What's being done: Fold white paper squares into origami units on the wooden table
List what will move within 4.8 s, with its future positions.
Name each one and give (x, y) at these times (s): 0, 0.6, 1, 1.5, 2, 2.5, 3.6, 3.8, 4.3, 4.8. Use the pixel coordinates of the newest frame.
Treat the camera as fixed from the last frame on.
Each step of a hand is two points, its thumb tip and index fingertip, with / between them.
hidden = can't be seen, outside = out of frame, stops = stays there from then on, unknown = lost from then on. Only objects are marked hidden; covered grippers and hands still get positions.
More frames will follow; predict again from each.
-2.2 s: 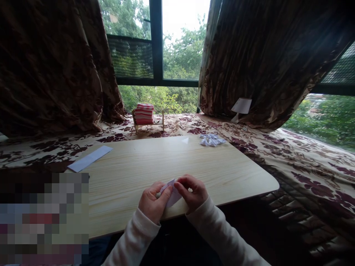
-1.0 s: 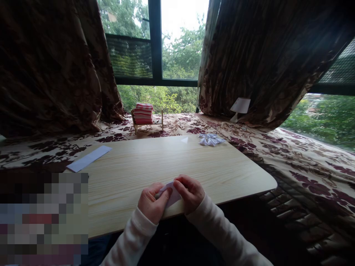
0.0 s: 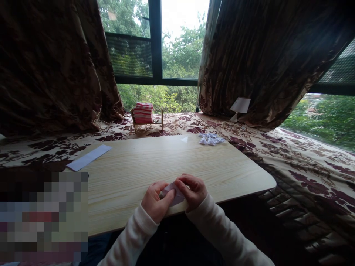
white folded origami paper unit: (174, 193) (173, 190) (171, 193) (172, 190) (171, 191) (167, 186) (168, 189) (168, 188) (166, 188) (164, 189)
left hand: (175, 190)/(175, 194) (174, 188)/(176, 193) (174, 190)/(175, 197) (173, 188)/(176, 194) (171, 190)/(172, 195) (172, 186)/(173, 187) (174, 191)/(175, 199) (174, 190)/(172, 198) (173, 189)/(170, 196) (172, 190)/(171, 194)
right hand: (177, 182)/(174, 187) (176, 180)/(176, 185) (172, 186)/(172, 189) (178, 173)/(178, 188) (174, 179)/(173, 179) (174, 186)/(173, 177) (175, 185)/(174, 188) (177, 185)/(175, 188) (176, 185)/(172, 187) (176, 186)/(169, 184)

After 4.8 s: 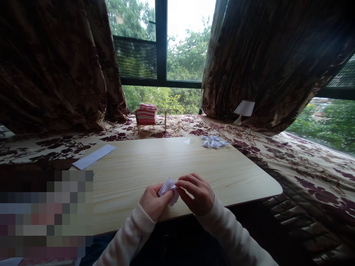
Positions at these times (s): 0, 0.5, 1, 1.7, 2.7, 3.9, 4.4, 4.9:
white folded origami paper unit: (169, 191) (168, 188) (168, 190) (166, 192) (163, 182) (167, 186) (166, 186) (169, 191)
left hand: (176, 192)/(175, 197) (173, 190)/(176, 187) (174, 191)/(176, 192) (170, 186)/(172, 194) (168, 182)/(168, 178) (169, 183)/(171, 179) (170, 185)/(172, 180) (161, 182)/(164, 178)
right hand: (180, 188)/(173, 186) (177, 192)/(172, 183) (177, 183)/(172, 186) (176, 186)/(172, 192) (170, 195)/(165, 180) (173, 182)/(174, 186) (171, 183)/(173, 184) (175, 181)/(176, 189)

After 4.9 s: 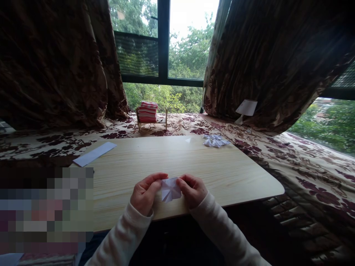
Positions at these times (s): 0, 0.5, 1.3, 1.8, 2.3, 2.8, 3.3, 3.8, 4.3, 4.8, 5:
white folded origami paper unit: (171, 189) (171, 191) (172, 193) (173, 193) (173, 192) (175, 191) (175, 192) (175, 191) (175, 195) (176, 196) (176, 191)
left hand: (163, 180)/(165, 176) (171, 184)/(172, 181) (170, 183)/(169, 184) (173, 182)/(171, 184) (173, 182)/(170, 182) (174, 182)/(177, 186) (178, 187)/(177, 190) (178, 191)/(177, 189) (177, 189)/(176, 196) (178, 191)/(177, 200) (177, 189)/(177, 195)
right hand: (177, 180)/(178, 188) (175, 181)/(175, 188) (176, 183)/(176, 189) (175, 182)/(175, 188) (176, 181)/(175, 187) (179, 179)/(178, 186) (180, 180)/(179, 186) (178, 181)/(177, 186) (175, 186)/(176, 190) (173, 186)/(174, 191) (183, 173)/(178, 186)

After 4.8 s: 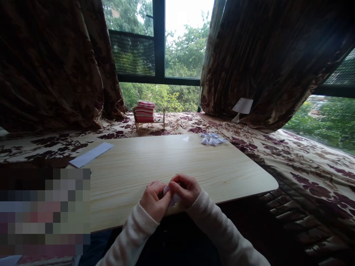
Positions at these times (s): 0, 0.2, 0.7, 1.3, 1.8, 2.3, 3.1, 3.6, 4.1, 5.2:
white folded origami paper unit: (171, 194) (172, 189) (170, 191) (173, 191) (164, 181) (164, 184) (163, 182) (164, 184) stops
left hand: (173, 189)/(173, 198) (172, 187)/(173, 193) (172, 188)/(172, 196) (176, 189)/(175, 200) (166, 178)/(167, 179) (170, 183)/(169, 186) (167, 180)/(167, 184) (169, 183)/(170, 186) (170, 183)/(170, 189) (170, 185)/(172, 191)
right hand: (169, 184)/(170, 189) (178, 172)/(174, 184) (171, 183)/(173, 189) (179, 171)/(176, 186) (169, 181)/(170, 189) (170, 182)/(169, 184) (171, 183)/(170, 181) (174, 183)/(172, 184) (176, 186)/(173, 185) (177, 188)/(171, 188)

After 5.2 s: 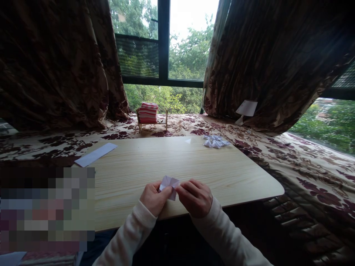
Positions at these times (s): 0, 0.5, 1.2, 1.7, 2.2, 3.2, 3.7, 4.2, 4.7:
left hand: (173, 187)/(175, 193) (174, 183)/(174, 192) (172, 183)/(173, 184) (170, 180)/(174, 187) (171, 185)/(173, 184) (174, 187)/(174, 190) (173, 186)/(172, 193) (175, 189)/(176, 189) (174, 188)/(174, 192)

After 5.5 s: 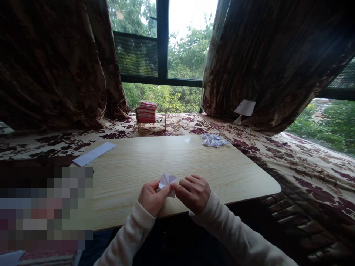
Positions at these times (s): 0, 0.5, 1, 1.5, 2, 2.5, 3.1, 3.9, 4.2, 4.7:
left hand: (172, 186)/(172, 191) (171, 184)/(170, 192) (171, 183)/(170, 190) (172, 182)/(173, 188) (171, 184)/(170, 185) (172, 182)/(175, 181) (171, 183)/(172, 181) (171, 184)/(173, 184) stops
right hand: (175, 187)/(173, 187) (178, 185)/(177, 189) (176, 184)/(174, 185) (176, 184)/(177, 187) (176, 184)/(175, 188) (177, 181)/(176, 185) (175, 183)/(176, 188) (178, 186)/(173, 180) (177, 185)/(174, 184) (178, 187)/(172, 181)

